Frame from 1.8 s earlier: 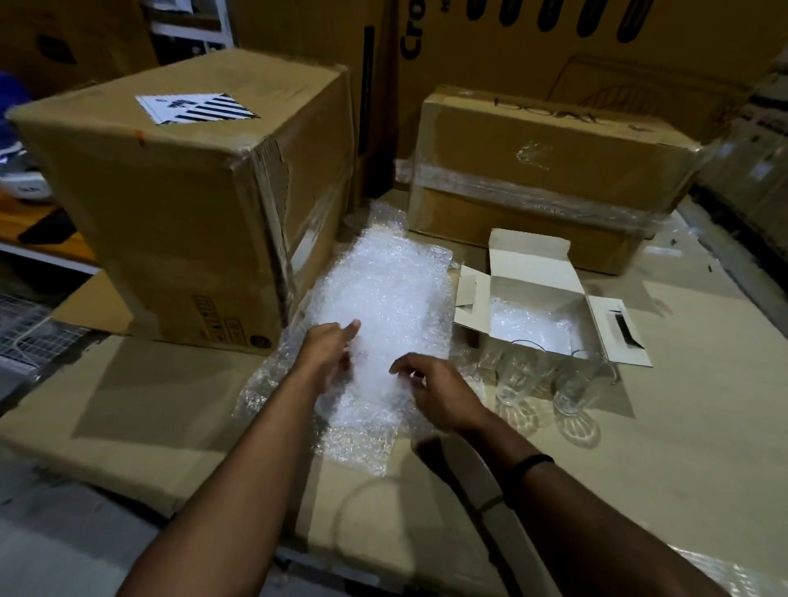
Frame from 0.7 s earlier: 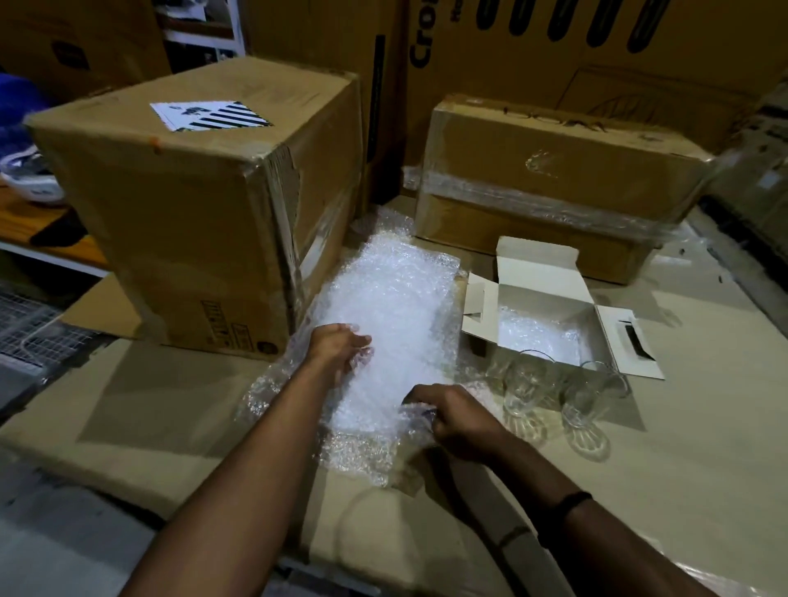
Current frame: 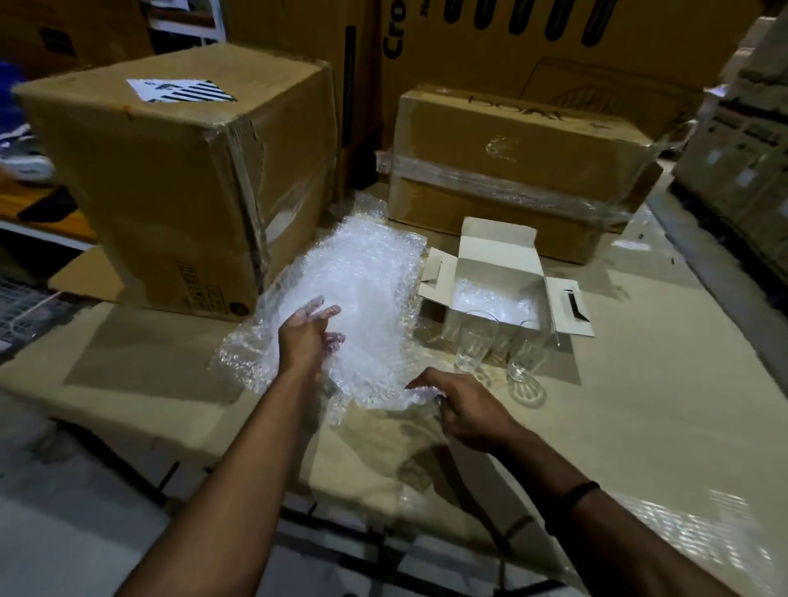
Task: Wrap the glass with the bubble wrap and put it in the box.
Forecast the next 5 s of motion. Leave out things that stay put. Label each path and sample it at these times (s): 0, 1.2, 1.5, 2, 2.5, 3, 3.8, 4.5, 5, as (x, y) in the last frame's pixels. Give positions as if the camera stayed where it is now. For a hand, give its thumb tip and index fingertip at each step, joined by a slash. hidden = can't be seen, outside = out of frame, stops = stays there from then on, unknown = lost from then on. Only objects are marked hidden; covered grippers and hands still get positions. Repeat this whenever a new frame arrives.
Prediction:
bubble wrap sheet: (367, 354) (497, 464) (514, 474) (532, 464) (521, 465) (481, 454) (481, 447) (456, 431) (557, 382)
left hand: (329, 316)/(323, 300) (405, 473)/(432, 420) (479, 513)/(490, 458) (493, 486)/(480, 447) (463, 461)/(468, 456) (434, 433)/(445, 402) (456, 457)/(449, 418) (432, 425)/(437, 412) (464, 388)/(459, 348)
right hand: (450, 399)/(409, 384) (524, 466)/(523, 448) (496, 421)/(515, 390) (571, 464)/(573, 429) (560, 458)/(553, 414) (536, 425)/(526, 413) (525, 460)/(511, 421) (499, 437)/(490, 427) (576, 408)/(569, 396)

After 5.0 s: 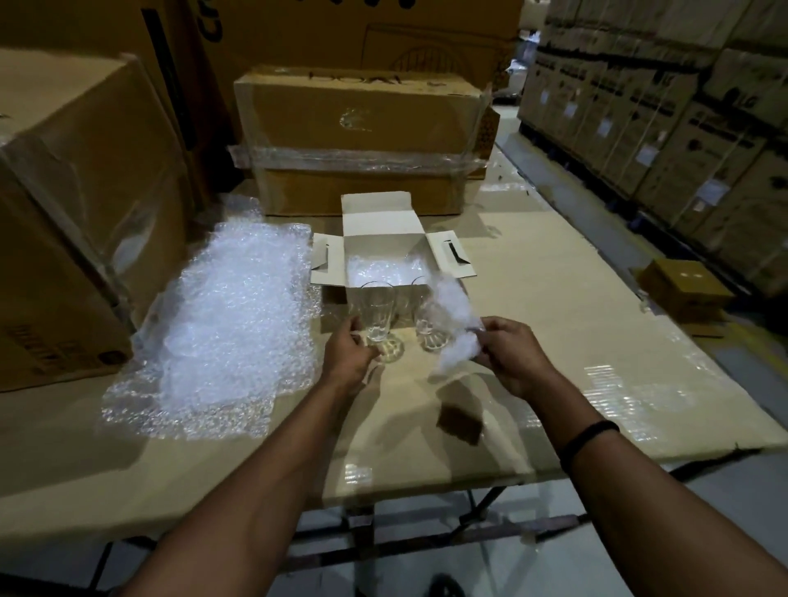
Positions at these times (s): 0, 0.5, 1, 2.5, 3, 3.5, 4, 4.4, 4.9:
clear drinking glass: (376, 313) (381, 331) (369, 346) (371, 343) (369, 344) (372, 343) (356, 310) stops
bubble wrap sheet: (452, 322) (426, 310) (353, 318) (371, 344) (370, 351) (371, 350) (356, 316) stops
left hand: (379, 356)/(365, 321) (396, 352)/(378, 328) (387, 375)/(373, 349) (388, 374)/(375, 344) (388, 374)/(377, 343) (389, 375)/(376, 345) (376, 337)/(358, 315) (369, 333)/(334, 304) (258, 319)/(257, 328)
right hand: (472, 339)/(464, 331) (443, 328)/(442, 329) (393, 323)/(380, 319) (395, 341)/(375, 341) (395, 339)/(367, 342) (410, 337)/(373, 344) (395, 371)/(399, 345) (392, 374)/(403, 352) (390, 372)/(403, 352)

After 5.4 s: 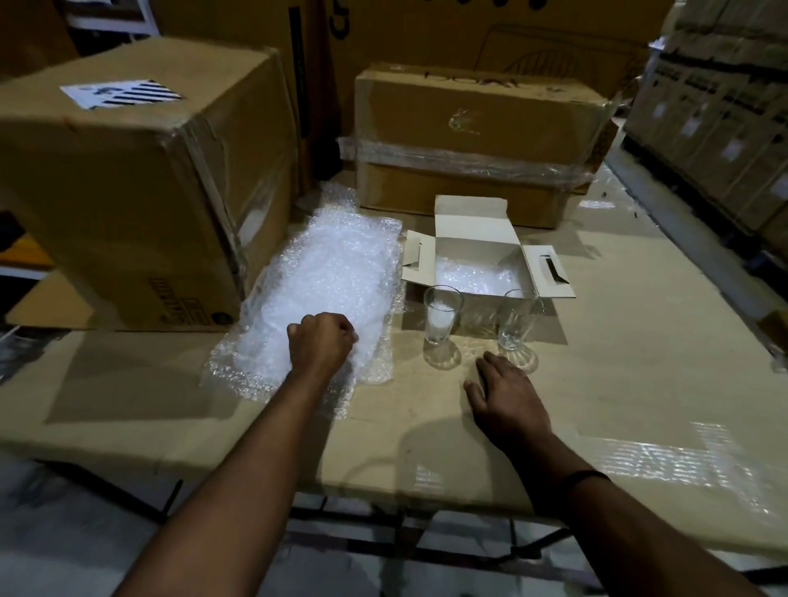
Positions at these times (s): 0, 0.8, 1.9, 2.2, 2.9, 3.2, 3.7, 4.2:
bubble wrap sheet: (326, 322) (338, 338) (466, 391) (479, 393) (513, 417) (530, 410) (538, 399) (530, 407)
left hand: (350, 330)/(351, 331) (328, 329)/(330, 324) (444, 403)/(412, 369) (411, 402)/(376, 389) (516, 443)/(486, 401) (500, 450)/(499, 418) (484, 430)/(479, 377) (491, 415)/(484, 391)
right hand: (471, 385)/(481, 365) (363, 332)/(370, 326) (525, 379)/(522, 353) (499, 411)/(491, 393) (499, 368)/(502, 340) (549, 344)/(544, 362) (558, 366)/(563, 344) (554, 398)/(546, 396)

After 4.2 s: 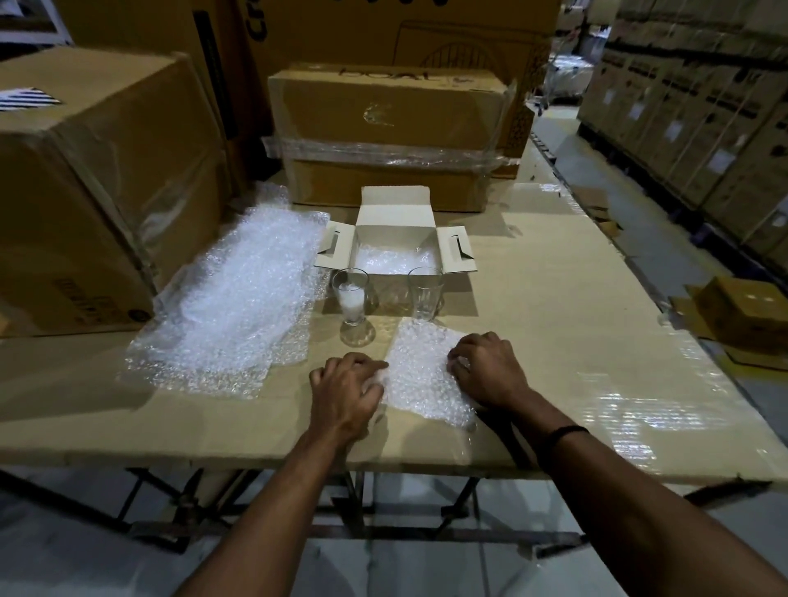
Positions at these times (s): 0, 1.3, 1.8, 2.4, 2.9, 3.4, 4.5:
clear drinking glass: (351, 297) (351, 297) (351, 297) (351, 297) (351, 297) (350, 294) (357, 322)
bubble wrap sheet: (428, 372) (399, 365) (404, 374) (387, 378) (386, 363) (409, 344) (351, 300)
left hand: (381, 380)/(386, 362) (348, 367)/(336, 312) (347, 377)/(359, 366) (361, 375)/(364, 362) (335, 359)/(346, 335) (366, 316)/(351, 298) (368, 337)/(358, 323)
right hand: (453, 363)/(450, 363) (446, 364)/(434, 358) (474, 360)/(438, 366) (414, 374)/(410, 369) (405, 360)/(398, 351) (429, 358)/(418, 352) (380, 298)/(356, 299)

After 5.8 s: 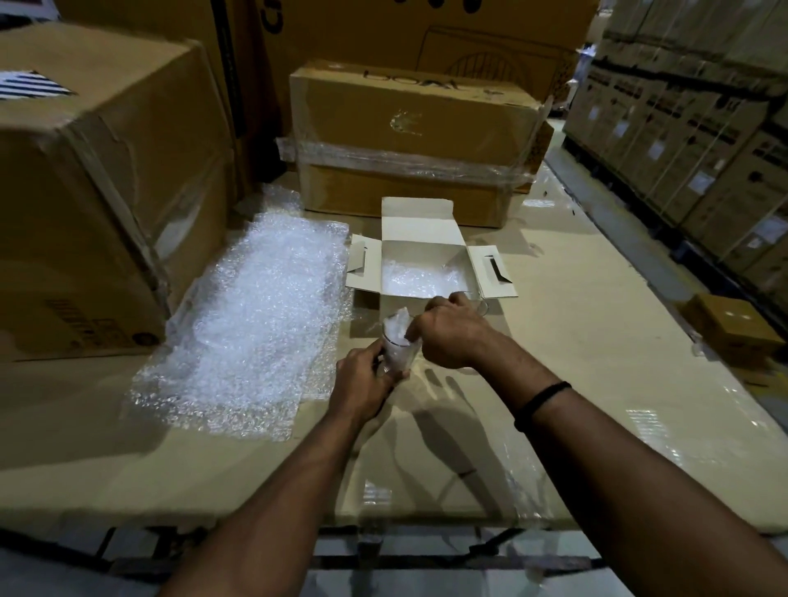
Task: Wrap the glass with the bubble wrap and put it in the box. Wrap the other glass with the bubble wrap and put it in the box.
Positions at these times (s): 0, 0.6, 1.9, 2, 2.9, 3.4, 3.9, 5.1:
clear drinking glass: (399, 350) (399, 346) (405, 277) (405, 276) (407, 270) stops
clear drinking glass: (465, 319) (465, 319) (465, 319) (465, 319) (428, 317) (399, 324) stops
bubble wrap sheet: (398, 334) (399, 341) (406, 271) (405, 271) (407, 265) stops
left hand: (411, 366)/(397, 344) (414, 369)/(399, 346) (395, 314)/(380, 319) (393, 312)/(378, 315) (299, 319)/(291, 303) (280, 323)/(268, 313) (263, 316)/(267, 318) (270, 331)/(257, 323)
right hand: (426, 337)/(403, 332) (416, 335)/(396, 334) (399, 261)/(416, 270) (398, 262)/(415, 271) (417, 319)/(428, 283) (385, 322)/(402, 285) (344, 380)/(355, 352) (306, 367)/(316, 341)

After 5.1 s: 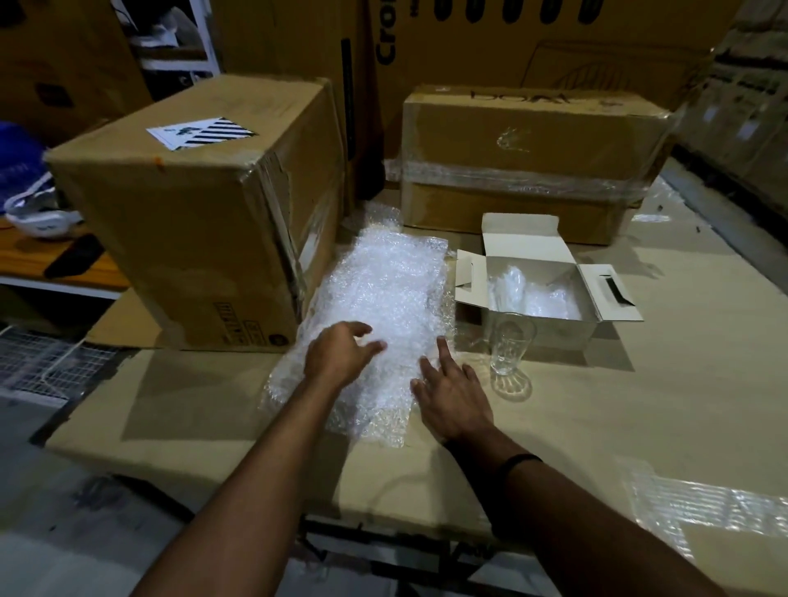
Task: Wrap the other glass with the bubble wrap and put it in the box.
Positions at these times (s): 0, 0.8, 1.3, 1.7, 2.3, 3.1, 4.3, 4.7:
bubble wrap sheet: (382, 345) (404, 361) (550, 388) (613, 429) (599, 413) (651, 441) (598, 430) (592, 437)
left hand: (385, 341)/(371, 333) (392, 390)/(407, 372) (483, 411)/(512, 400) (540, 437)/(553, 419) (558, 432)/(516, 408) (601, 453)/(623, 428) (552, 415)/(584, 399) (568, 453)/(560, 456)
right hand: (417, 379)/(423, 353) (445, 368)/(442, 341) (628, 382)/(612, 382) (681, 385)/(685, 391) (638, 438)/(640, 391) (619, 375)/(637, 360) (640, 414)/(609, 384) (656, 443)/(619, 431)

